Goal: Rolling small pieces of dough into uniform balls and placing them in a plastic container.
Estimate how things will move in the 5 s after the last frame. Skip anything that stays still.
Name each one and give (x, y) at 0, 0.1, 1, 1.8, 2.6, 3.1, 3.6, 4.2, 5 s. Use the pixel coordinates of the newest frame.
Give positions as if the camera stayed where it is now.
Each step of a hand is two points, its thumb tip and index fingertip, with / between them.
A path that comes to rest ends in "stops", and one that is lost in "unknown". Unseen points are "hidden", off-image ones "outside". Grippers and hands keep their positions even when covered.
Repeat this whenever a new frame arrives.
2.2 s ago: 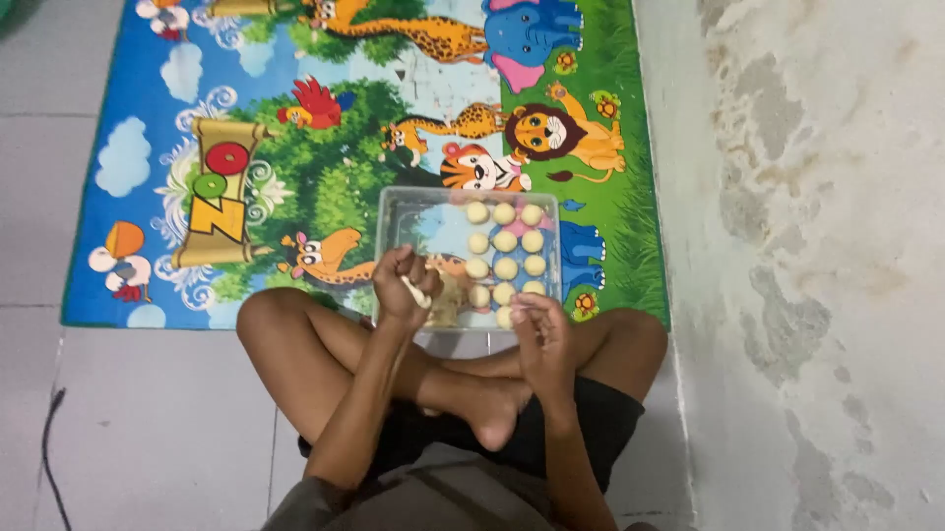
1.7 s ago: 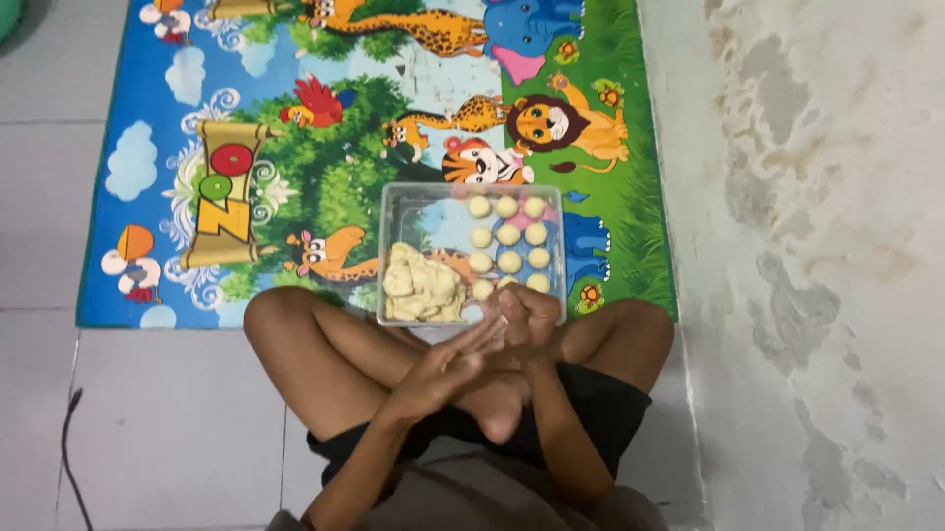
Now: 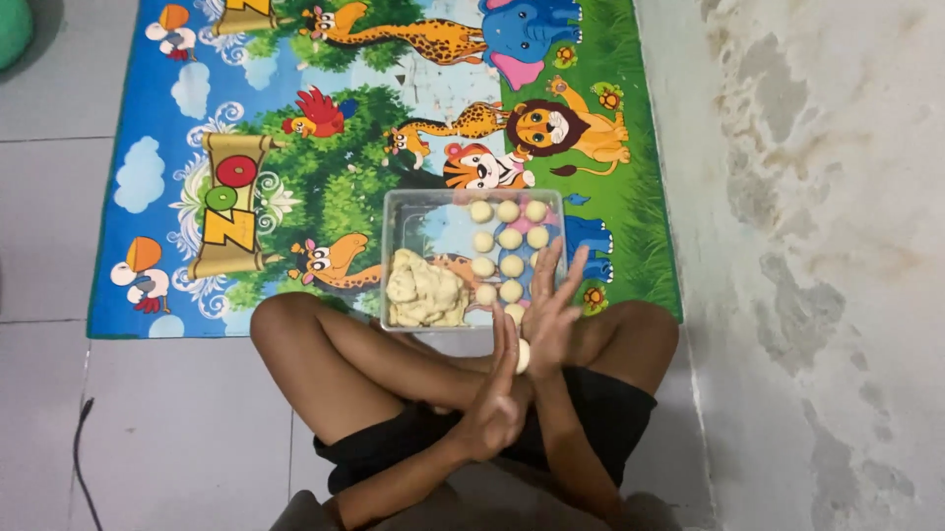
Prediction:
small piece of dough: (521, 355) (519, 354) (460, 299) (479, 302) (487, 302) (482, 309) (464, 311) (469, 311) (481, 299)
left hand: (509, 399)/(507, 309) (523, 379)/(509, 312) (463, 313)/(461, 283) (460, 305)/(456, 279) (484, 310)/(476, 285) (467, 299)/(471, 278) (447, 298)/(462, 298) (463, 321)/(467, 290) (469, 307)/(472, 281)
right hand: (557, 271)/(562, 237) (581, 307)/(585, 253) (471, 313)/(464, 285) (482, 307)/(493, 336) (486, 302)/(493, 335) (471, 317)/(498, 333) (458, 336)/(475, 339) (475, 331)/(487, 337) (494, 287)/(492, 318)

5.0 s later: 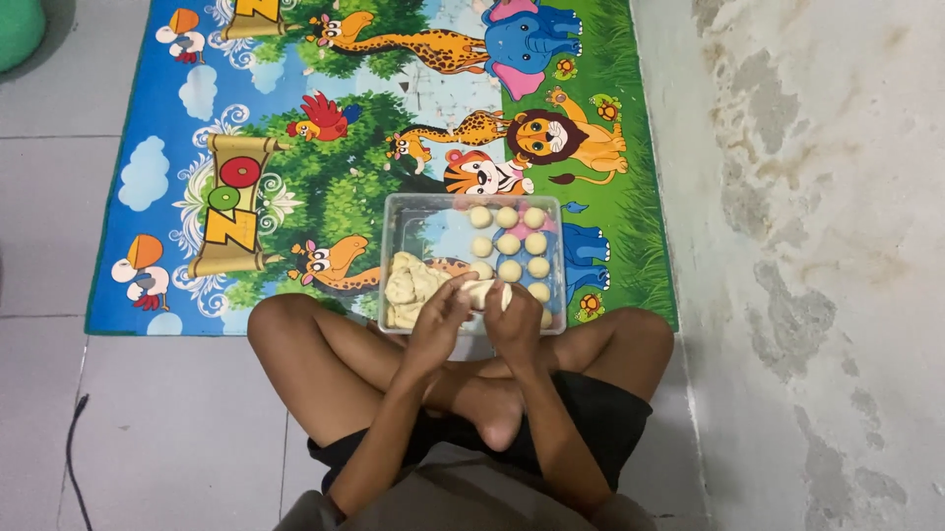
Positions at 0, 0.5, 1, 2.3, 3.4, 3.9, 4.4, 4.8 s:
small piece of dough: (486, 294) (493, 316) (493, 301) (478, 308) (483, 317) (481, 302) (490, 312) (480, 300)
left hand: (473, 302)/(477, 276) (477, 311)/(492, 303) (490, 312)/(490, 277) (472, 295)/(479, 291) (481, 306)/(493, 313) (472, 304)/(479, 289) (476, 302)/(476, 262) (468, 298)/(468, 283)
right hand: (499, 282)/(497, 313) (482, 311)/(515, 345) (510, 286)/(507, 321) (491, 330)/(496, 337) (479, 322)/(501, 348) (488, 313)/(487, 317) (490, 307)/(496, 339) (485, 301)/(480, 334)

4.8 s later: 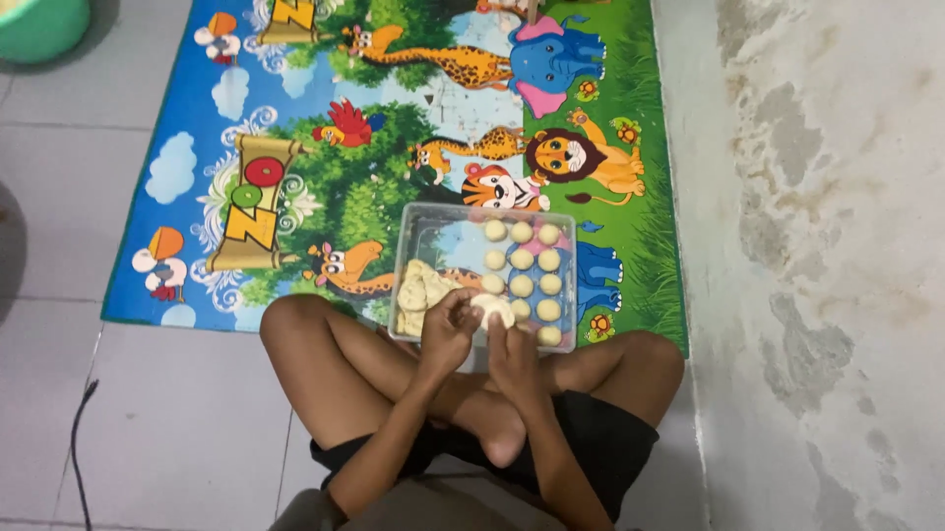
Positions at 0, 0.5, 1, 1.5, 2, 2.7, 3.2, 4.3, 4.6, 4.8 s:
small piece of dough: (492, 311) (492, 320) (475, 308) (492, 313) (488, 315) (440, 293) (387, 320) (421, 310) (413, 293) (420, 267)
left hand: (479, 309)/(481, 295) (478, 313)/(488, 305) (467, 301)/(476, 292) (480, 310)/(478, 277) (482, 306)/(487, 302) (424, 284)/(435, 285) (350, 275)/(366, 312) (450, 320)/(449, 289) (425, 299)/(435, 283) (428, 275)/(433, 255)
right hand: (497, 312)/(490, 345) (495, 318)/(507, 340) (480, 334)/(485, 339) (501, 302)/(495, 332) (480, 337)/(501, 341) (471, 323)/(472, 336) (441, 338)/(451, 287) (462, 299)/(460, 291) (480, 291)/(476, 284) (472, 279)/(481, 261)

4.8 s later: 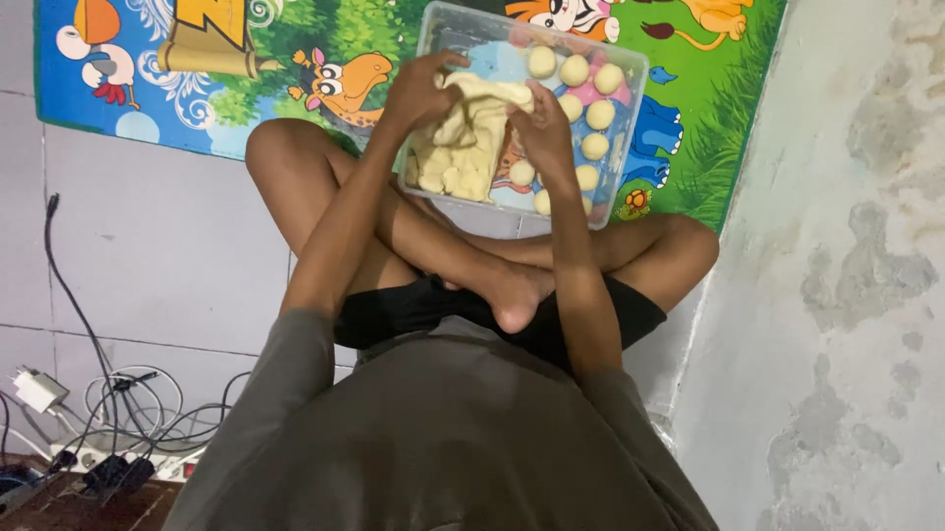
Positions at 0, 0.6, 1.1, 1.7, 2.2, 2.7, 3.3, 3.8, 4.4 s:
small piece of dough: (444, 83) (472, 72) (480, 104) (520, 150) (538, 188) (548, 174) (551, 188) (475, 200) (515, 175)
large lump of dough: (462, 142) (463, 127) (464, 164) stops
left hand: (454, 97)/(463, 67) (469, 76)/(469, 68) (484, 133)/(486, 89) (516, 166)/(518, 137) (542, 196)/(526, 186) (556, 196)/(574, 155) (519, 223)/(553, 226) (493, 192)/(500, 200) (511, 188)/(515, 153)
right hand: (511, 113)/(527, 88) (463, 136)/(481, 123) (551, 124)/(531, 128) (525, 166)/(541, 128) (635, 158)/(574, 192) (572, 148)/(549, 147) (580, 149)/(550, 161) outside (542, 155)/(534, 145)

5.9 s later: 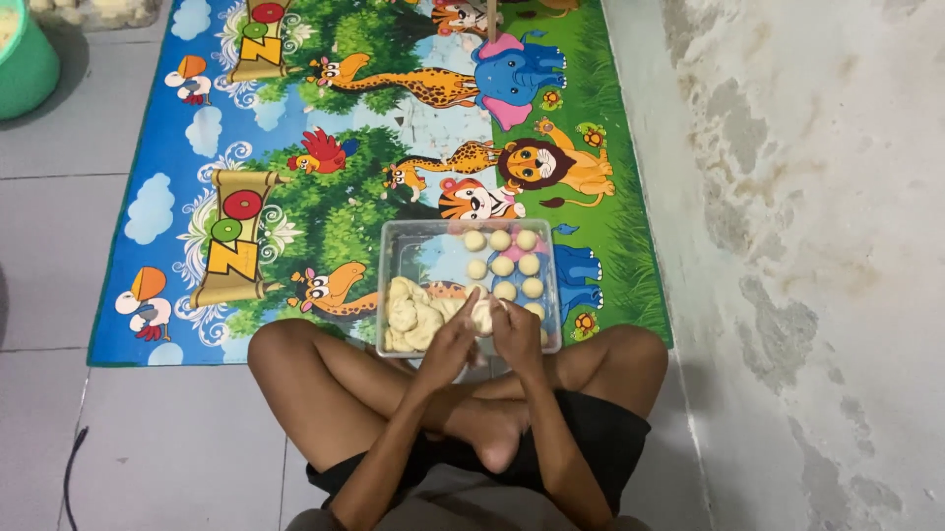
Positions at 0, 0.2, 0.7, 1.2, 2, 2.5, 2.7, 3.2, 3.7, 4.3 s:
small piece of dough: (481, 314) (471, 306) (471, 318) (471, 304) (465, 290) (471, 317) (472, 312) (463, 343) (466, 309) (485, 315)
left hand: (477, 324)/(482, 294) (464, 312)/(475, 296) (466, 315)/(442, 277) (476, 320)/(469, 286) (461, 299)/(450, 279) (461, 314)/(470, 291) (445, 306)/(455, 284) (462, 317)/(469, 309) (479, 321)/(459, 275) (474, 318)/(490, 299)
right hand: (493, 301)/(496, 330) (488, 312)/(485, 336) (474, 327)/(496, 350) (482, 303)/(480, 338) (486, 284)/(480, 312) (466, 313)/(485, 341) (481, 299)/(483, 333) (458, 351)/(489, 353) (474, 309)/(472, 322) (487, 319)/(493, 316)

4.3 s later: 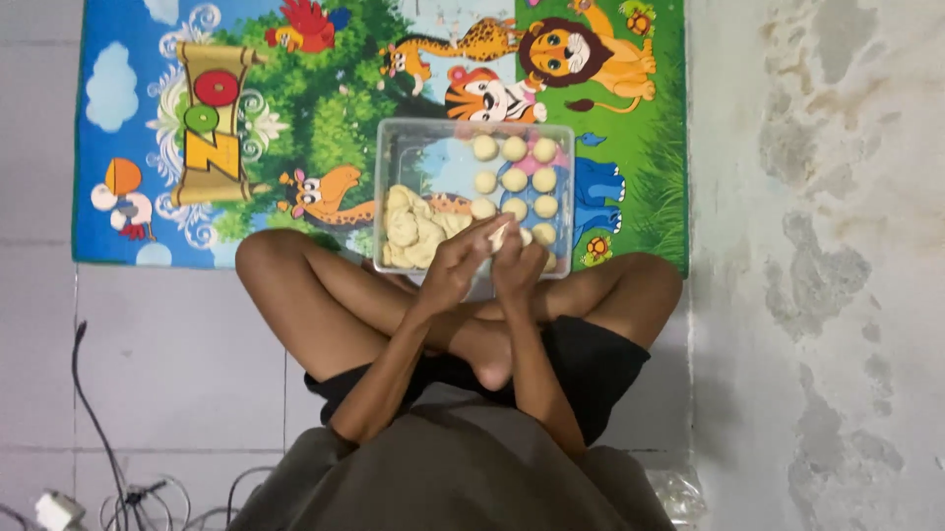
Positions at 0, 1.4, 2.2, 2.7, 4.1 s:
small piece of dough: (501, 235) (477, 235) (467, 259) (461, 275) hidden
left hand: (490, 243)/(509, 221) (487, 234)/(491, 219) (458, 250)/(485, 232) (468, 288)/(436, 219) (455, 247)/(456, 203)
right hand: (501, 236)/(507, 233) (491, 242)/(513, 191) (459, 253)/(478, 206) (473, 247)/(493, 196) (469, 359)/(480, 225)

